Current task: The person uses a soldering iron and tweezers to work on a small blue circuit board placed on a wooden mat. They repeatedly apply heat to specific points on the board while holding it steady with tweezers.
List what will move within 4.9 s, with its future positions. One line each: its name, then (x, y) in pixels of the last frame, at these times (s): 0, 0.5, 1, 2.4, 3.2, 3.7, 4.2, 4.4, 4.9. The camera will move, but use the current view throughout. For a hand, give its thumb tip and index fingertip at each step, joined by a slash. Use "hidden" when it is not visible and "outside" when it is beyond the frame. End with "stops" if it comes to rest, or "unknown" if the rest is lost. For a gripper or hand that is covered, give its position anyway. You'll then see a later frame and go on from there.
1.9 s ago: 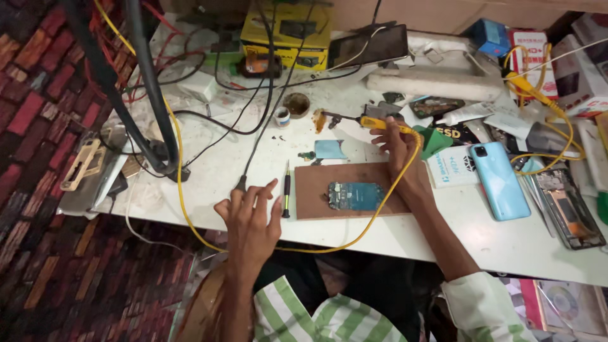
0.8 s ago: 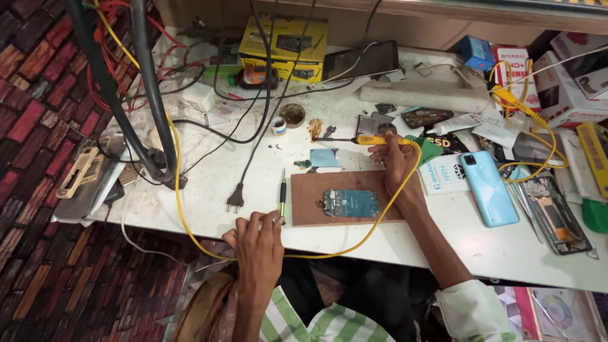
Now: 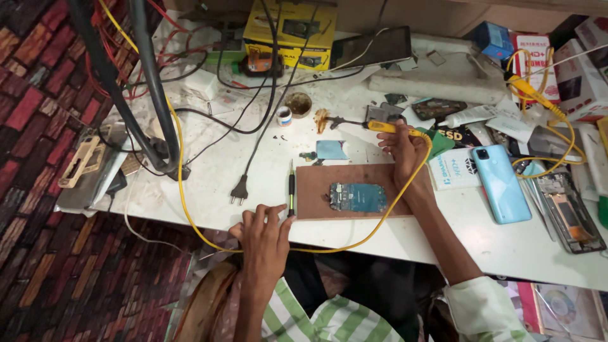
yellow soldering iron: (380, 126) (430, 153) (467, 230) (533, 257) (485, 250) (447, 233) (443, 239) (443, 241) (446, 243)
black and green screwdriver: (292, 188) (292, 188) (292, 188) (292, 188) (292, 188) (282, 187) (285, 198) (325, 183) (339, 179)
small blue circuit board: (357, 198) (357, 198) (357, 198) (376, 225) (364, 212) stops
brown wooden mat: (355, 191) (355, 191) (355, 191) (371, 213) (364, 215) stops
left hand: (291, 221)/(285, 209) (281, 221)/(283, 202) (283, 214)/(275, 207) (377, 250)/(395, 191) (376, 262)/(358, 220) (282, 209)/(271, 206) (260, 201)/(264, 200) (314, 173)/(313, 171) (341, 164)/(337, 160)
right hand: (402, 123)/(387, 131) (460, 157)/(440, 157) (501, 253)/(481, 228) (570, 284)/(540, 260) (532, 264)/(502, 255) (491, 238)/(467, 235) (488, 245)/(462, 243) stops

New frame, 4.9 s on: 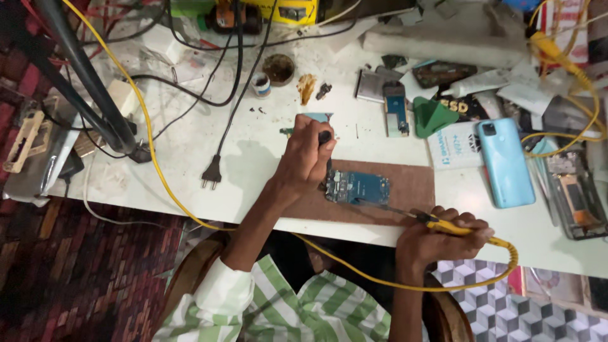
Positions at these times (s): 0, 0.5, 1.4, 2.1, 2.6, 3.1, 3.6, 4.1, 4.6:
yellow soldering iron: (443, 225) (444, 224) (446, 224) (433, 222) (426, 221) (413, 222) (412, 223) (434, 213) (429, 207)
right hand: (491, 231)/(464, 227) (488, 231)/(469, 226) (487, 232)/(469, 229) (483, 229)/(460, 227) (479, 224)/(453, 226) (429, 229)/(432, 223) (428, 226)/(434, 229) (465, 217)/(459, 213) (459, 211)/(455, 207)

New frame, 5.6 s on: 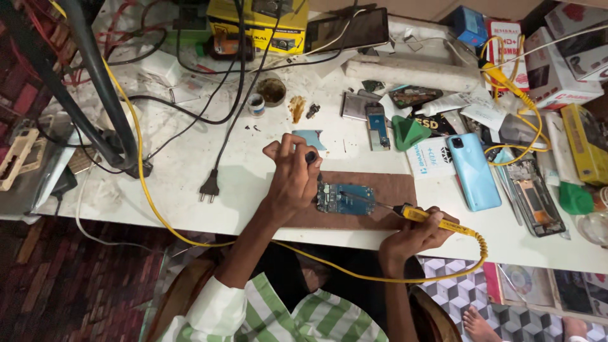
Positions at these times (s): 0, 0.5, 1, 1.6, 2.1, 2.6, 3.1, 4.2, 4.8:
yellow soldering iron: (414, 214) (409, 212) (408, 211) (396, 221) (410, 162) (351, 115) (347, 124) (450, 212) (421, 207)
right hand: (441, 214)/(436, 213) (434, 211)/(433, 210) (434, 211)/(432, 211) (418, 223)/(419, 226) (427, 170)/(429, 169) (358, 124)/(354, 114) (355, 130)/(352, 129) (488, 225)/(467, 211) (461, 210)/(435, 205)

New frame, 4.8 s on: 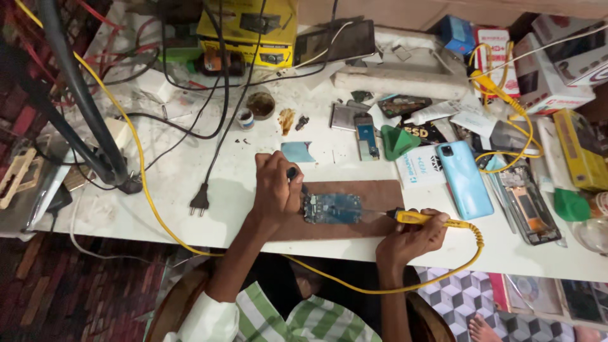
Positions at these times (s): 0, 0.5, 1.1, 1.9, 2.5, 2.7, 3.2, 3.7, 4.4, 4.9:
yellow soldering iron: (409, 218) (398, 213) (395, 216) (397, 218) (406, 223) (399, 217) stops
right hand: (448, 220)/(424, 215) (434, 214)/(413, 214) (431, 213)/(409, 217) (433, 217)/(411, 219) (444, 224)/(422, 223) (434, 218)/(415, 219) (431, 216)/(411, 216) (430, 216)/(411, 218) (438, 219)/(420, 222) (437, 215)/(418, 217)

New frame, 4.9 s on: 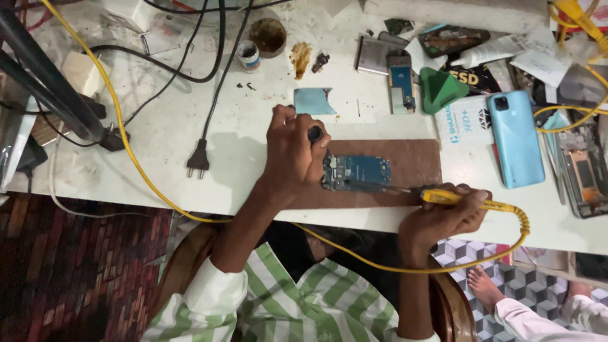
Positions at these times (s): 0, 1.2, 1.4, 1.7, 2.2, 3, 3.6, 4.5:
yellow soldering iron: (437, 196) (479, 223) (476, 221) (481, 221) (475, 217) (472, 216) (473, 219) (472, 222)
right hand: (486, 198)/(459, 195) (524, 230)/(500, 222) (523, 228)/(501, 220) (523, 227)/(495, 224) (512, 220)/(494, 221) (518, 221)/(492, 219) (516, 230)/(495, 221) (517, 236)/(494, 229)

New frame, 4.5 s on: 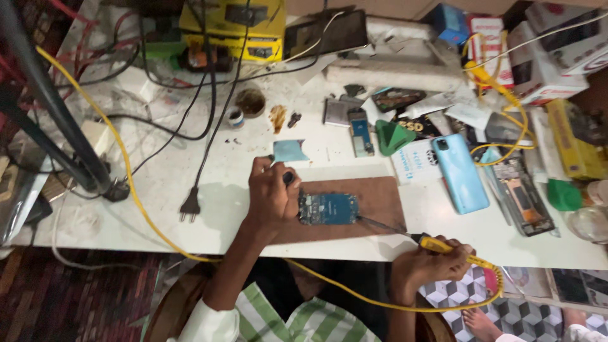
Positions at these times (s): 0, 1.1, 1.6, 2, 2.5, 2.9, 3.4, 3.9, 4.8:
yellow soldering iron: (433, 244) (435, 225) (435, 226) (432, 223) (430, 223) (432, 222) (432, 221) (431, 219) (426, 215)
right hand: (470, 252)/(452, 248) (472, 235)/(449, 227) (472, 233)/(450, 227) (466, 227)/(446, 224) (467, 228)/(447, 226) (468, 225)/(447, 225) (469, 222)/(446, 224) (466, 221)/(445, 222) (463, 216)/(441, 218)

